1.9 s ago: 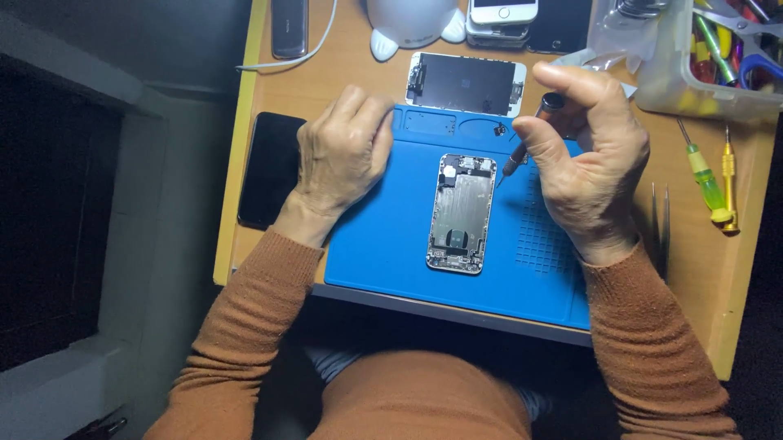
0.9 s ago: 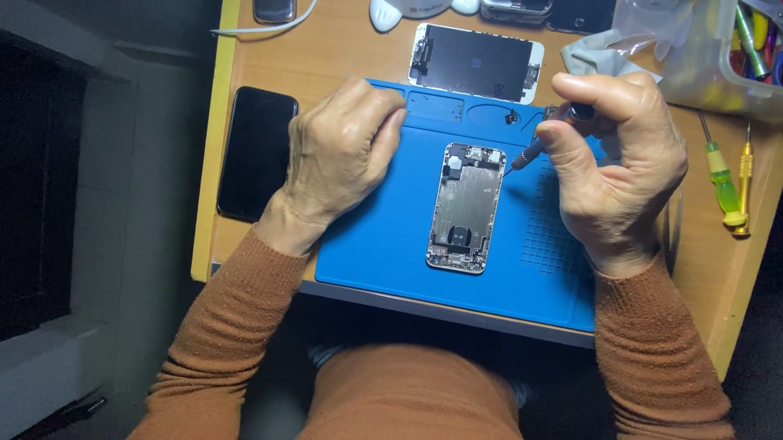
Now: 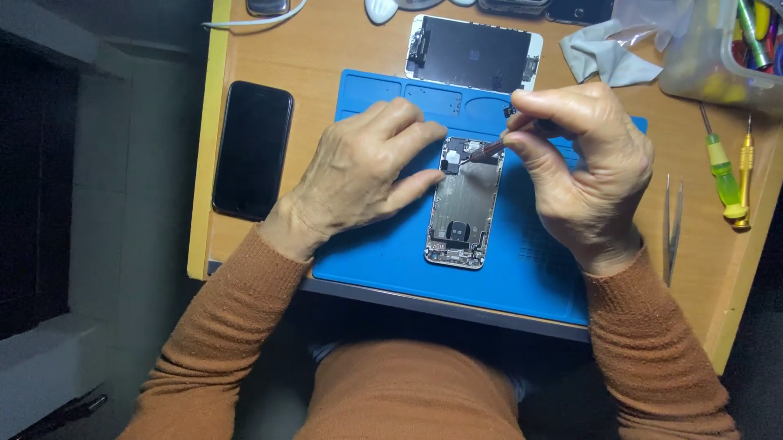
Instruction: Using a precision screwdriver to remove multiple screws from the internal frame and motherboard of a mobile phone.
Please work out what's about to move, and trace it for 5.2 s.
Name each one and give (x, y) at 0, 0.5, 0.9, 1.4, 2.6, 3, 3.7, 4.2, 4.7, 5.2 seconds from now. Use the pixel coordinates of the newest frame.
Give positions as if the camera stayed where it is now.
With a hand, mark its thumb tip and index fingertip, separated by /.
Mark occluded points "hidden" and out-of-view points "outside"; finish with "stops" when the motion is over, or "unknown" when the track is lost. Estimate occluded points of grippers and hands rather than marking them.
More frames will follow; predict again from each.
copper precision screwdriver: (504, 143) (503, 146) (500, 147) (499, 147) (491, 149) (497, 144) (496, 144) (498, 143) (504, 143) (540, 118)
left hand: (444, 173)/(438, 134) (436, 159)/(424, 162) (436, 159)/(421, 163) (435, 159)/(422, 162) (437, 164)/(422, 163) (454, 184)/(446, 144) (452, 172)/(448, 143) (453, 169)/(450, 142) (454, 168)/(450, 142) (461, 179)/(451, 142)
right hand: (508, 126)/(521, 99) (502, 130)/(514, 104) (500, 130)/(512, 105) (498, 132)/(510, 106) (495, 140)/(486, 106) (494, 138)/(490, 102) (494, 136)/(490, 104) (492, 139)/(490, 101) (505, 130)/(509, 98) (548, 108)/(571, 62)

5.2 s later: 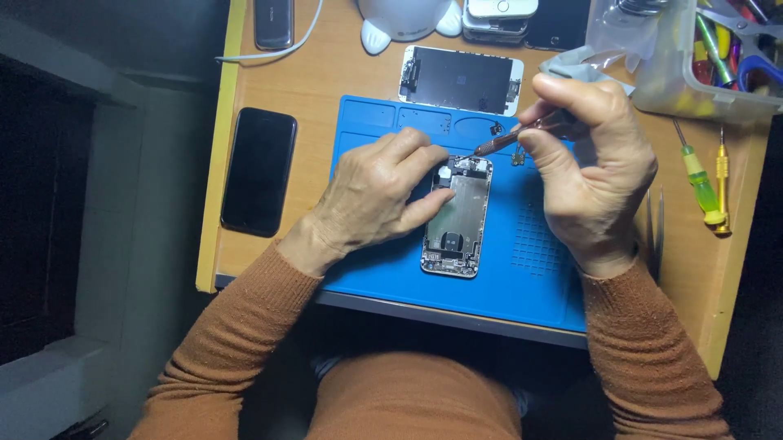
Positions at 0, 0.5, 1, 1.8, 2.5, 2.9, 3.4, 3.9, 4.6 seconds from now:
copper precision screwdriver: (520, 132) (535, 109) (534, 103) (518, 111) (515, 105) stops
left hand: (453, 190)/(443, 156) (414, 151)/(418, 148) (418, 150)/(422, 150) (424, 135)/(431, 141) (411, 131)/(415, 131) (421, 141)/(421, 123) (429, 143)/(429, 117) (432, 144)/(434, 115) (436, 138)/(440, 112)
right hand: (527, 123)/(543, 83) (553, 85)/(580, 53) (562, 82)/(578, 55) (538, 94)/(552, 68) (533, 91)/(551, 70) (525, 100)/(539, 75) (519, 103)/(535, 77) (521, 100)/(533, 79) (531, 97)/(546, 74)

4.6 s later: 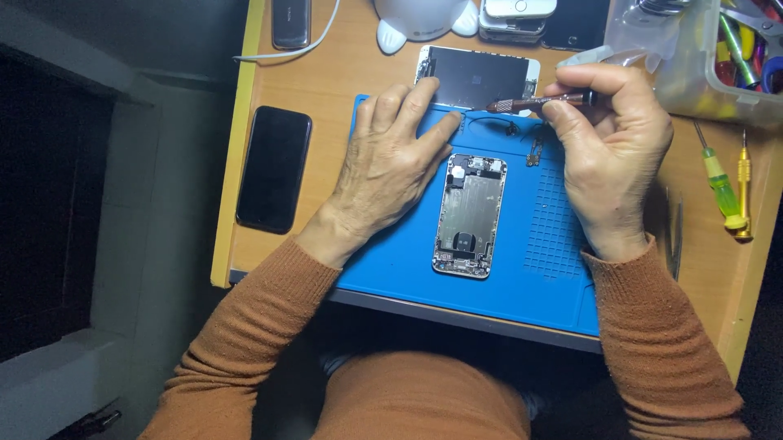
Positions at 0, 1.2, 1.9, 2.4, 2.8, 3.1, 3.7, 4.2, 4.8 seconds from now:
copper precision screwdriver: (529, 105) (523, 105) (555, 107) (549, 115) (543, 124) (538, 127) (527, 132) stops
left hand: (449, 138)/(454, 112) (455, 144)/(457, 113) (460, 155)/(451, 130) (468, 186)/(451, 153) (471, 181)/(451, 154) (474, 180)/(442, 173) (467, 172)/(444, 175) (468, 177)/(465, 158) (471, 189)/(477, 146)
right hand: (546, 98)/(562, 74) (537, 98)/(550, 77) (568, 83)/(589, 63) (558, 92)/(574, 72) (549, 99)/(565, 79) (543, 102)/(557, 84) (531, 110)/(543, 89) (535, 108)/(547, 87) (539, 105)/(549, 85)

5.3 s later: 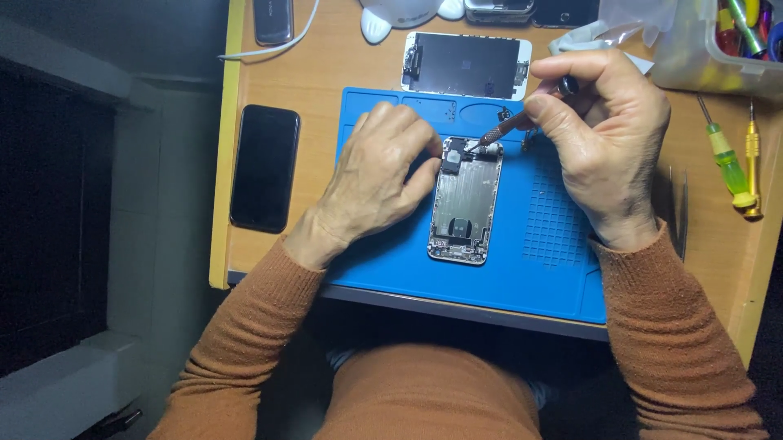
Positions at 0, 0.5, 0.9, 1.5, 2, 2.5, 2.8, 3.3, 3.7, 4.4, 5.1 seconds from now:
copper precision screwdriver: (521, 117) (539, 113) (564, 99) (568, 97) (510, 117) (517, 116) (515, 118) (595, 76) (689, 44) (698, 50) (558, 110)
small black phone component: (453, 159) (452, 158) (453, 157) (455, 145) (452, 146) (461, 159) (464, 161) (463, 173) (539, 136) (554, 128) (554, 128)
left hand: (434, 161)/(427, 156) (447, 173)/(453, 137) (457, 167)/(452, 137) (449, 154)/(431, 170) (448, 160)/(431, 164) (459, 168)/(452, 162) (452, 164)/(454, 161) (459, 174)/(452, 165) (527, 135)/(518, 130) (511, 123)/(496, 116) (424, 199)/(407, 197)
right hand: (526, 90)/(537, 70) (542, 82)/(555, 58) (573, 65)/(589, 44) (579, 59)/(594, 41) (511, 100)/(521, 76) (523, 96)/(530, 71) (519, 98)/(529, 73) (616, 39)/(640, 19) outside (759, 7)/outside (569, 74)/(599, 38)

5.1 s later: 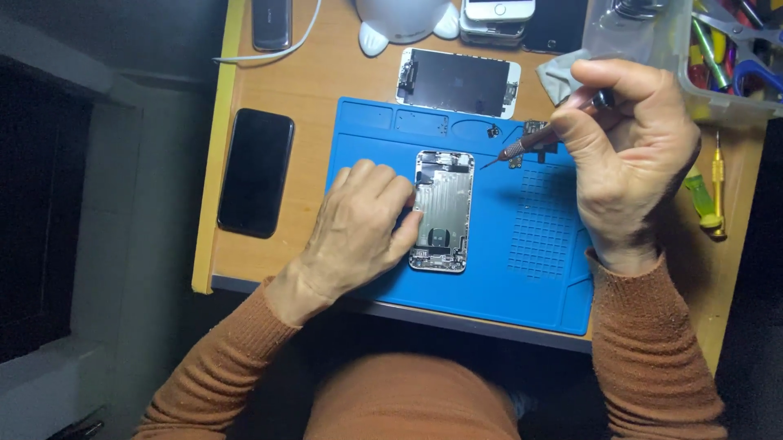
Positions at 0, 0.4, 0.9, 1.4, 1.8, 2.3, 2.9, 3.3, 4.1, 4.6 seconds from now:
copper precision screwdriver: (547, 133) (537, 139) (520, 142) (510, 140) (510, 140) (508, 146) (515, 149) stops
left hand: (416, 211)/(400, 209) (433, 200)/(398, 206) (423, 158)/(424, 156) (425, 164)/(424, 156) (423, 167)/(428, 154) (426, 167)/(419, 157) stops
right hand: (557, 102)/(585, 71) (541, 118)/(563, 81) (518, 131)/(540, 90) (512, 127)/(533, 98) (509, 131)/(533, 93) (506, 136)/(528, 108) (508, 138)/(530, 115) (505, 138)/(526, 114) (503, 136)/(527, 118) (508, 138)/(533, 116)

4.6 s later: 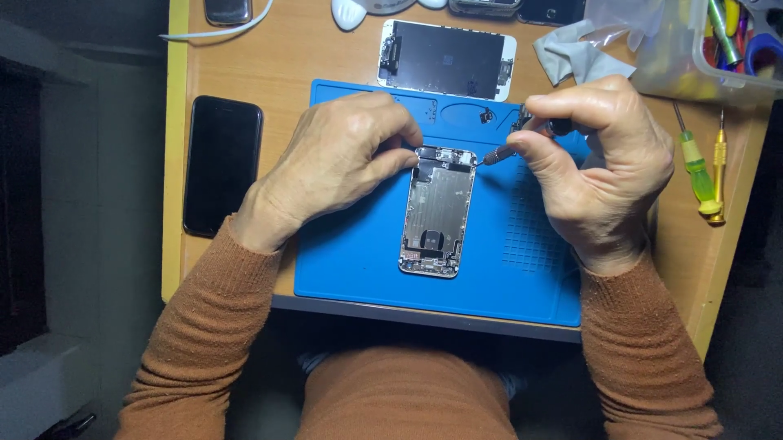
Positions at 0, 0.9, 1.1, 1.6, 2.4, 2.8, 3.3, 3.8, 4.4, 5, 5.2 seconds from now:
copper precision screwdriver: (520, 144) (516, 146) (515, 148) (504, 155) (512, 148) (506, 154) (500, 155) (500, 152) (506, 143) stops
right hand: (512, 131)/(540, 105) (502, 129)/(532, 109) (499, 135)/(533, 119) (506, 137)/(498, 125) (486, 152)/(497, 117) (498, 139)/(502, 119) (508, 138)/(488, 121) (488, 136)/(491, 112) (487, 143)/(500, 94) (492, 133)/(497, 101) (488, 146)/(502, 90)

